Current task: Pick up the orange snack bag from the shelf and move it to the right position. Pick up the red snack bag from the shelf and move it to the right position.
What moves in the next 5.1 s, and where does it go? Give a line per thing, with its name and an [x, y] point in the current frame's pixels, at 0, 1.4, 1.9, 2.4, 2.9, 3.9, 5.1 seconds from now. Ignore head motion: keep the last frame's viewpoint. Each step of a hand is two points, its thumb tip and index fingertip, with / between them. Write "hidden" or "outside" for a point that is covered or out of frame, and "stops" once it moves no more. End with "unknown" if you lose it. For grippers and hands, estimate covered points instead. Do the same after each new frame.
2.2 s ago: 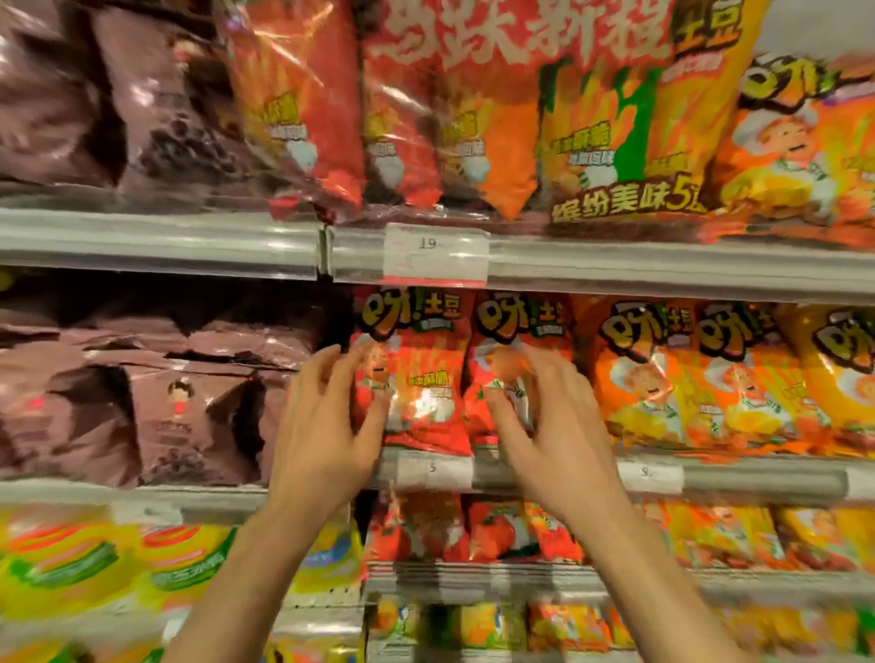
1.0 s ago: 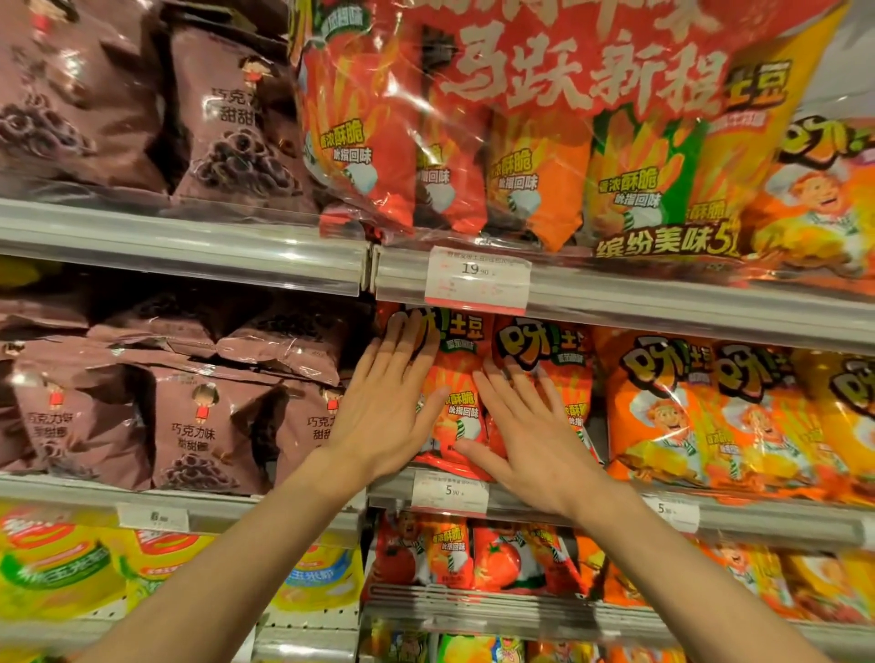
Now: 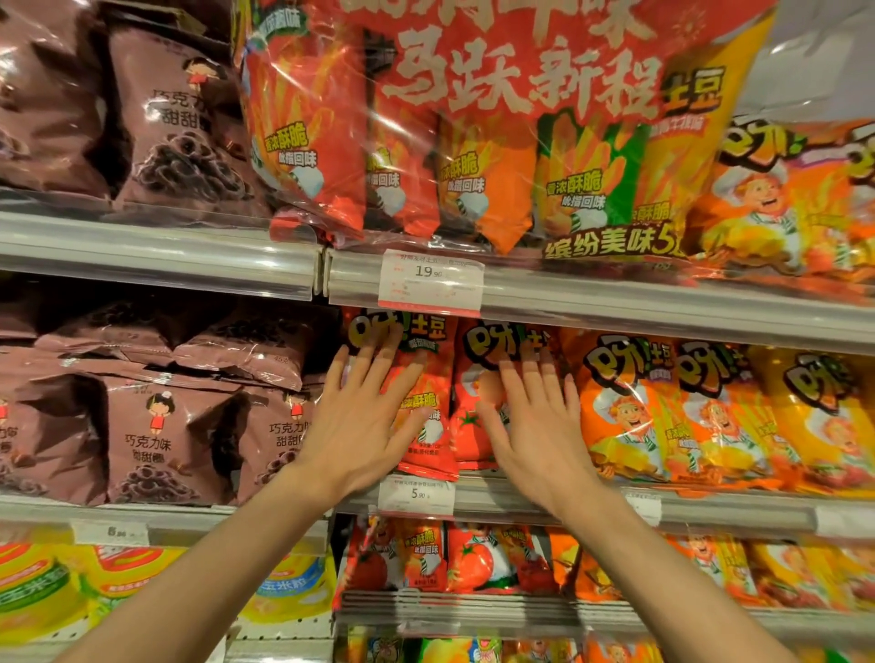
orange snack bag: [629, 406] [629, 406] [629, 406] [628, 409] [628, 409] [623, 412] [609, 405]
left hand: [424, 405]/[418, 361] [442, 398]/[428, 367] [597, 438]/[589, 388] [639, 455]/[637, 382] [651, 410]/[628, 361] [670, 417]/[655, 362] [689, 418]/[657, 368]
right hand: [484, 398]/[505, 358] [506, 400]/[517, 356] [673, 438]/[671, 396] [672, 444]/[657, 392] [677, 416]/[661, 374] [693, 424]/[675, 389] [715, 413]/[717, 378]

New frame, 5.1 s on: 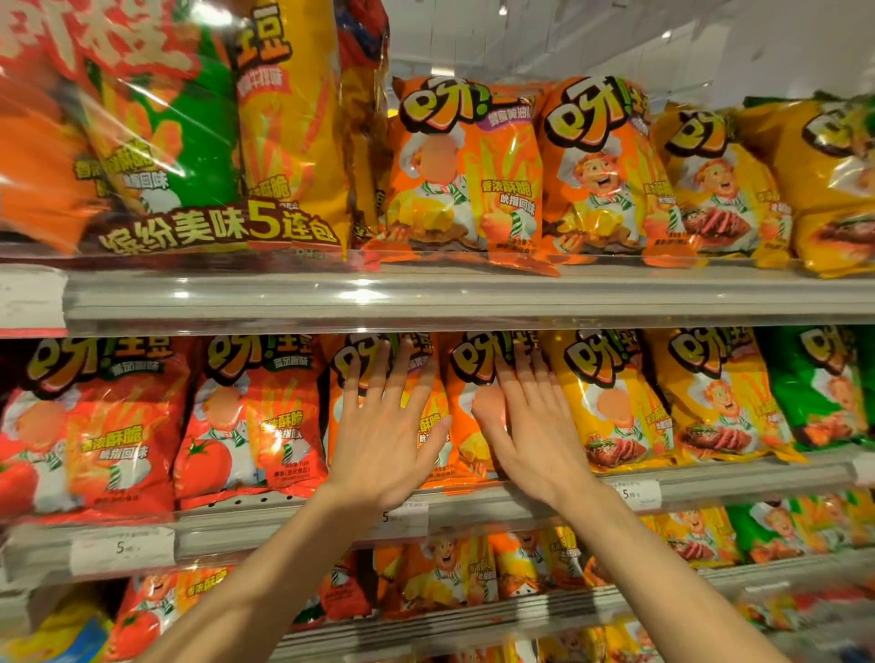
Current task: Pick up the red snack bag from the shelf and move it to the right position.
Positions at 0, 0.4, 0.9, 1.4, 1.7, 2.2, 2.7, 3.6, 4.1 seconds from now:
yellow snack bag: [608, 399] [608, 399] [616, 398] [612, 398] [606, 398] [601, 400] [596, 401] [584, 398] [580, 398]
left hand: [448, 414]/[429, 361] [505, 437]/[489, 389] [614, 406]/[581, 376] [613, 407]/[592, 353] [604, 401]/[589, 353] [642, 387]/[608, 343] [651, 387]/[613, 348] [728, 400]/[697, 350] [739, 395]/[699, 348]
right hand: [482, 403]/[498, 364] [567, 418]/[575, 375] [643, 444]/[645, 380] [636, 444]/[639, 377] [626, 447]/[630, 394] [647, 438]/[651, 392] [696, 414]/[685, 369] [732, 387]/[720, 361] [759, 394]/[754, 356]

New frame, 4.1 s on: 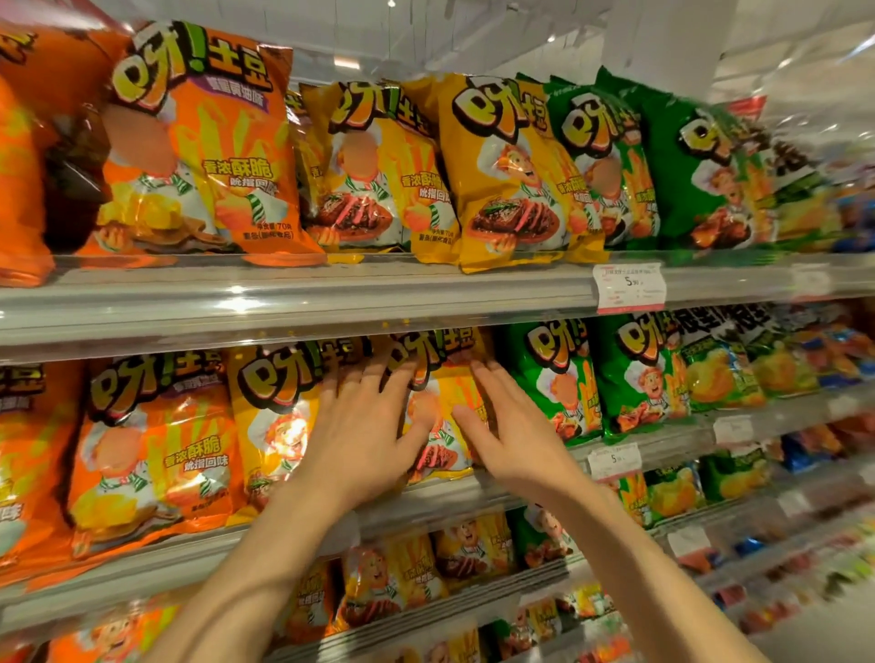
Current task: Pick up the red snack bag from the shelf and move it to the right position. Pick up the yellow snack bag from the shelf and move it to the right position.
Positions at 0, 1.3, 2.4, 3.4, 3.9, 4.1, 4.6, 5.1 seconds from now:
yellow snack bag: [437, 403] [381, 408] [381, 408] [381, 408] [381, 408] [381, 408] [381, 408] hidden
green chef snack bag: [554, 379] [542, 383] stops
green and white frog chip bag: [718, 358] [718, 358] [718, 358] [718, 358] [718, 358] [718, 358] [712, 360] [693, 365]
left hand: [432, 408]/[411, 355] [599, 380]/[572, 333] [590, 365]/[559, 323] [655, 398]/[634, 337] [662, 397]/[645, 346] [693, 393]/[680, 347] [763, 359]/[732, 329] [747, 360]/[719, 326]
right hand: [457, 404]/[474, 359] [636, 368]/[641, 315] [619, 366]/[624, 317] [668, 388]/[675, 337] [710, 386]/[721, 337] [743, 381]/[752, 335] [784, 351]/[765, 329] [768, 352]/[755, 320]

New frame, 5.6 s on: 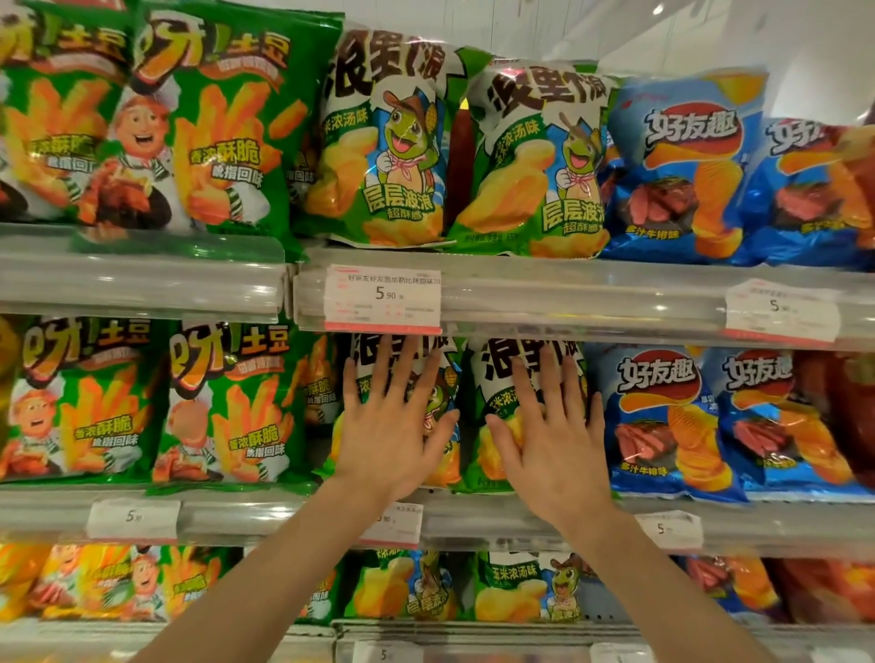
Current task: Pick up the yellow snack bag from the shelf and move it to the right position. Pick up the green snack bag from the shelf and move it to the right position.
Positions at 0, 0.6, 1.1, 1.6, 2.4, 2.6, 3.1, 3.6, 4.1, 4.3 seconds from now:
left hand: [451, 409]/[431, 355] [435, 390]/[428, 335] [440, 411]/[422, 349] [438, 409]/[415, 355] [429, 403]/[409, 350] [474, 428]/[446, 363] [722, 451]/[688, 378] [714, 429]/[679, 384] [720, 434]/[680, 378] [717, 432]/[682, 376]
right hand: [495, 415]/[521, 364] [500, 390]/[518, 341] [506, 399]/[533, 344] [503, 410]/[538, 359] [508, 417]/[565, 363] [544, 433]/[609, 383] [776, 434]/[763, 388] [789, 430]/[790, 390] [781, 433]/[763, 385] [764, 431]/[755, 385]

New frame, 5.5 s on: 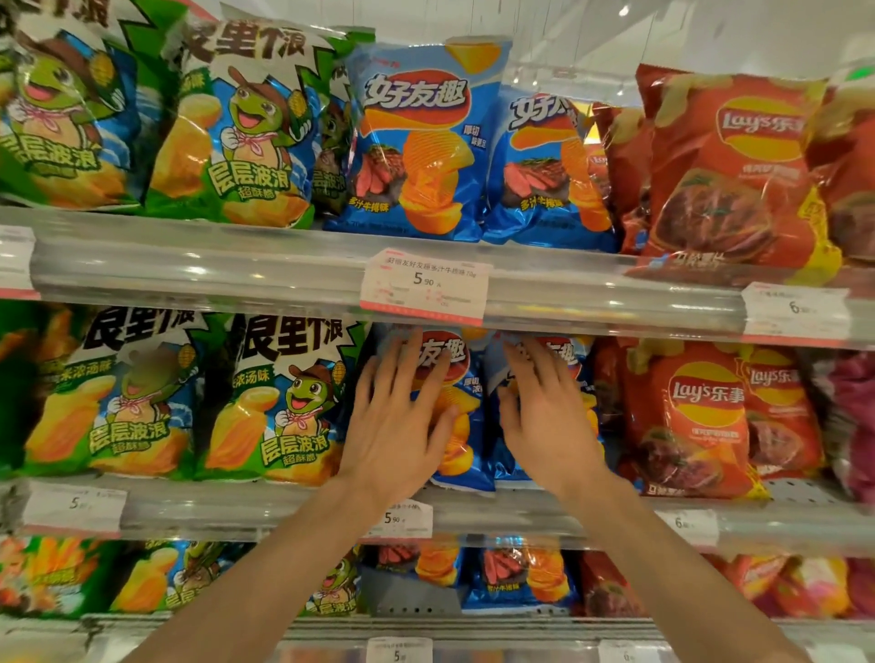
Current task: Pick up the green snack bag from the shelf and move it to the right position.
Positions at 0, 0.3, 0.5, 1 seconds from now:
left hand: [451, 407]/[440, 354] [474, 414]/[461, 359] stops
right hand: [507, 390]/[510, 346] [515, 416]/[529, 367] stops

